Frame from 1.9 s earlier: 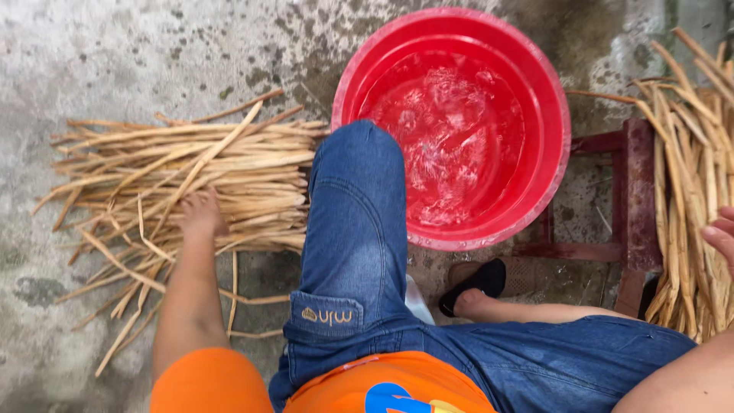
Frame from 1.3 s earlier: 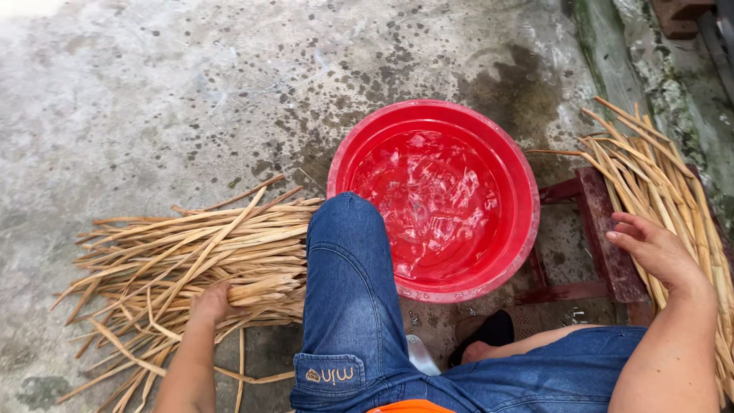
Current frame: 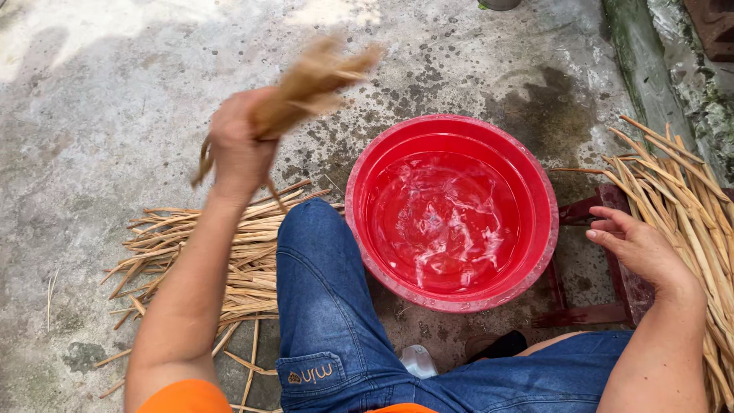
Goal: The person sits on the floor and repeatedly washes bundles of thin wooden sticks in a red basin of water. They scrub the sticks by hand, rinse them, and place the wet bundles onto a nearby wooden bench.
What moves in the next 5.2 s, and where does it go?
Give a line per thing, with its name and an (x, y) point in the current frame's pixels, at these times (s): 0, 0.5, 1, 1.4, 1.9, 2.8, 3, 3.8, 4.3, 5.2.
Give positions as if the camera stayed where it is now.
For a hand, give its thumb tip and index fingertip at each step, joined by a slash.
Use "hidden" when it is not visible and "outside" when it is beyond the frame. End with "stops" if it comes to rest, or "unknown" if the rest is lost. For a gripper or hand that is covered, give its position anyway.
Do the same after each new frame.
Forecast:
bundle of thin tan sticks: (275, 112) (418, 200) (419, 187) (400, 186) (406, 211) (442, 183) (434, 188) (459, 201) (420, 192) (455, 185)
left hand: (284, 111)/(274, 95) (414, 228)/(443, 188) (408, 196)/(413, 159) (394, 196)/(395, 164) (398, 205)/(399, 176) (443, 118)/(443, 119) (411, 95)/(414, 104) (480, 200)/(470, 200) (388, 92)/(389, 94) (467, 168)/(466, 168)
right hand: (592, 236)/(592, 213) (576, 238)/(577, 215) (476, 229)/(506, 217) (397, 251)/(420, 222) (429, 281)/(435, 285) (445, 241)/(461, 228) (454, 260)/(468, 248) (442, 237)/(456, 206) (441, 256)/(447, 214) (445, 221)/(447, 207)

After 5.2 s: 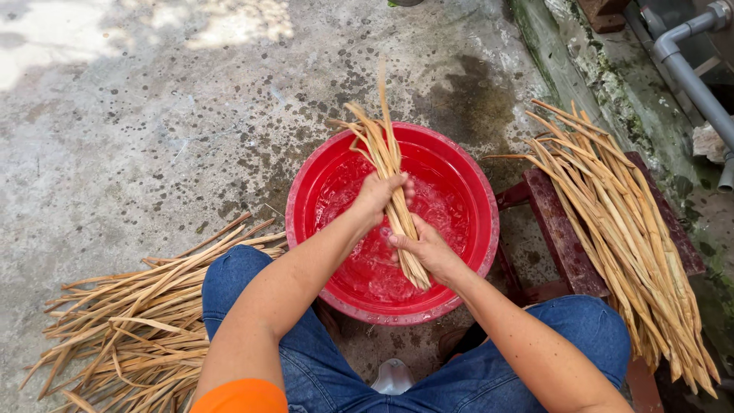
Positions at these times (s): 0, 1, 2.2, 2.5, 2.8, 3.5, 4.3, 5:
bundle of thin tan sticks: (393, 195) (383, 170) (494, 188) (442, 162) (410, 191) (465, 203) (463, 218) (441, 187)
left hand: (403, 175)/(402, 175) (400, 171)/(404, 176) (421, 275)/(429, 245) (402, 229)/(403, 226) (424, 233)/(421, 221) (399, 277)/(407, 254) (423, 315)/(424, 289) (433, 279)/(427, 271)
right hand: (389, 236)/(390, 220) (423, 198)/(411, 204) (533, 117)/(525, 124) (510, 120)/(474, 132) (402, 191)/(400, 178) (544, 130)/(518, 131) (484, 147)/(471, 154) (430, 181)/(429, 179)

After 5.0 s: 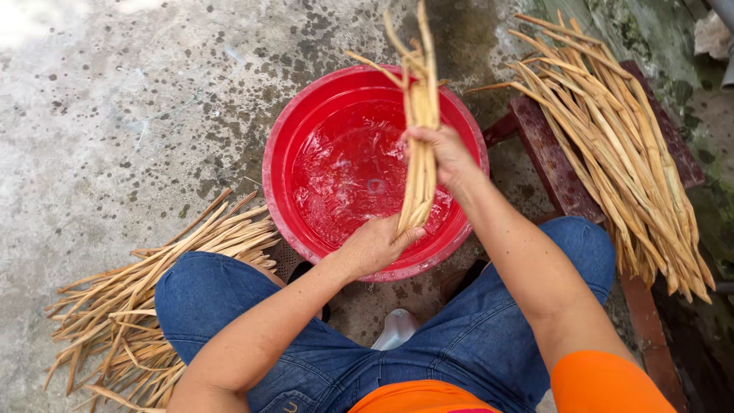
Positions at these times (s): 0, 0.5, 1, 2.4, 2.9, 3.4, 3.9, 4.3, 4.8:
bundle of thin tan sticks: (422, 132) (490, 157) (380, 129) (419, 165) (380, 150) (415, 166) (385, 154) (381, 156) (393, 179)
left hand: (424, 232)/(417, 224) (385, 248)/(376, 232) (377, 163)/(386, 171) (427, 235)/(417, 230) (372, 181)/(374, 174) (398, 236)/(396, 215) (338, 199)/(337, 186) (357, 192)/(351, 182) (414, 250)/(415, 244)
right hand: (410, 127)/(409, 125) (615, 49)/(592, 53) (413, 120)/(444, 91) (407, 171)/(426, 142) (421, 136)/(436, 133) (401, 155)/(398, 162) (396, 204)/(421, 186) (392, 195)/(419, 182) (377, 223)/(382, 219)

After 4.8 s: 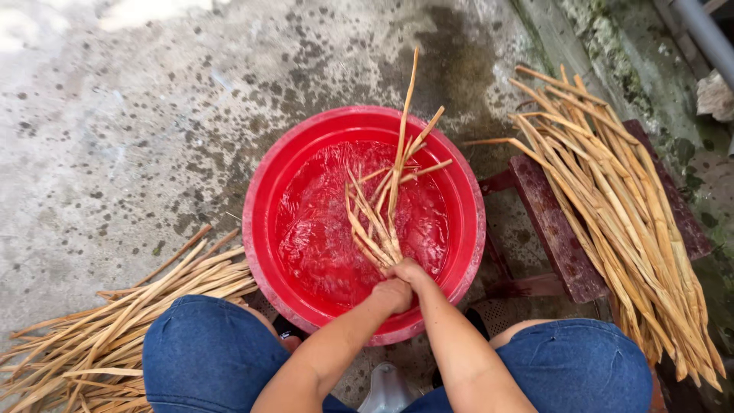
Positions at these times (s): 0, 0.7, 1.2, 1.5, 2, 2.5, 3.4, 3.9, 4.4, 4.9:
bundle of thin tan sticks: (384, 218) (353, 197) (401, 202) (556, 125) (605, 217) (600, 200) hidden hidden hidden hidden
bundle of thin tan sticks: hidden hidden hidden hidden hidden hidden hidden (173, 366) (157, 358) (127, 253)
left hand: (405, 295)/(406, 288) (351, 222)/(357, 220) (402, 280)/(404, 240) (392, 237)/(396, 208) (393, 232)/(398, 208) (185, 172)/(191, 168) (223, 361)/(217, 343) (190, 362)/(165, 336) (191, 347)/(169, 336) (158, 249)/(136, 236)
right hand: (366, 269)/(372, 263) (416, 194)/(405, 201) (397, 228)/(394, 218) (602, 157)/(603, 165) (655, 291)/(680, 259) (646, 247)/(682, 205) (477, 234)/(470, 206) (462, 229)/(457, 199) stops

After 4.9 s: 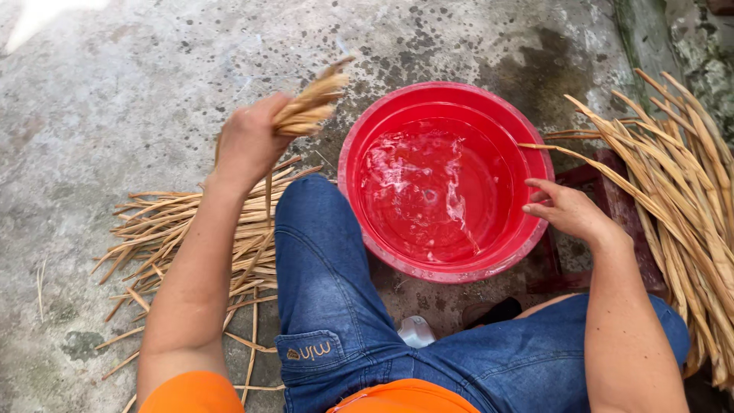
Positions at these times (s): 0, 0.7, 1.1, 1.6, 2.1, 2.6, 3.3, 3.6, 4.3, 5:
bundle of thin tan sticks: (281, 120) (428, 159) (424, 140) (401, 183) (455, 167) (446, 170) (495, 178) (465, 181) (423, 148) (444, 161)
left hand: (301, 126)/(291, 110) (438, 174)/(443, 131) (424, 169)/(429, 127) (417, 175)/(418, 150) (472, 142)/(452, 152) (421, 84)/(423, 82) (442, 111)/(425, 137) (488, 162)/(488, 171) (371, 46)/(384, 62) (440, 104)/(439, 99)
right hand: (528, 209)/(528, 182) (522, 205)/(532, 183) (443, 198)/(476, 170) (411, 232)/(412, 223) (449, 175)/(454, 168) (453, 207)/(471, 199) (482, 203)/(489, 187) (451, 199)/(466, 169) (465, 218)/(461, 215) (444, 201)/(441, 195)

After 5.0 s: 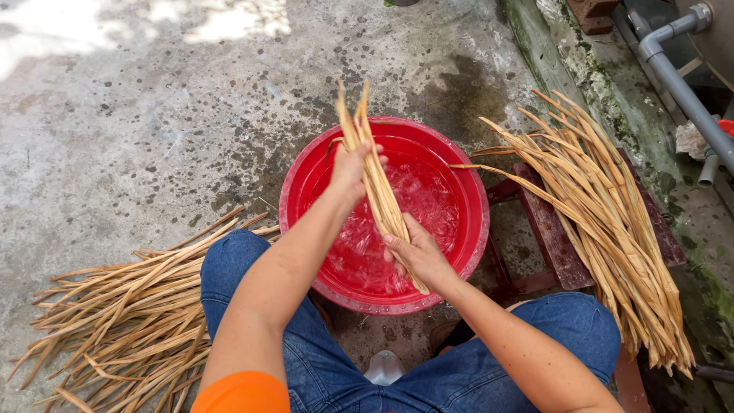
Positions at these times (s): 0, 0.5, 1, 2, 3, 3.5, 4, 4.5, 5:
bundle of thin tan sticks: (381, 195) (362, 189) (407, 198) (404, 188) (364, 198) (408, 197) (373, 203) (371, 197) (379, 206)
left hand: (368, 141)/(367, 136) (276, 108)/(291, 111) (422, 193)/(426, 204) (398, 163)/(406, 176) (287, 102)/(312, 117) (418, 186)/(409, 176) (363, 139)/(365, 137) (292, 120)/(317, 132) (377, 161)/(382, 165)
right hand: (386, 235)/(382, 229) (420, 254)/(410, 250) (401, 227)/(397, 221) (404, 219)/(401, 214) (414, 273)/(405, 260) (401, 229)/(397, 212) (385, 243)/(380, 242) (417, 262)/(406, 252) (384, 244)/(376, 239)

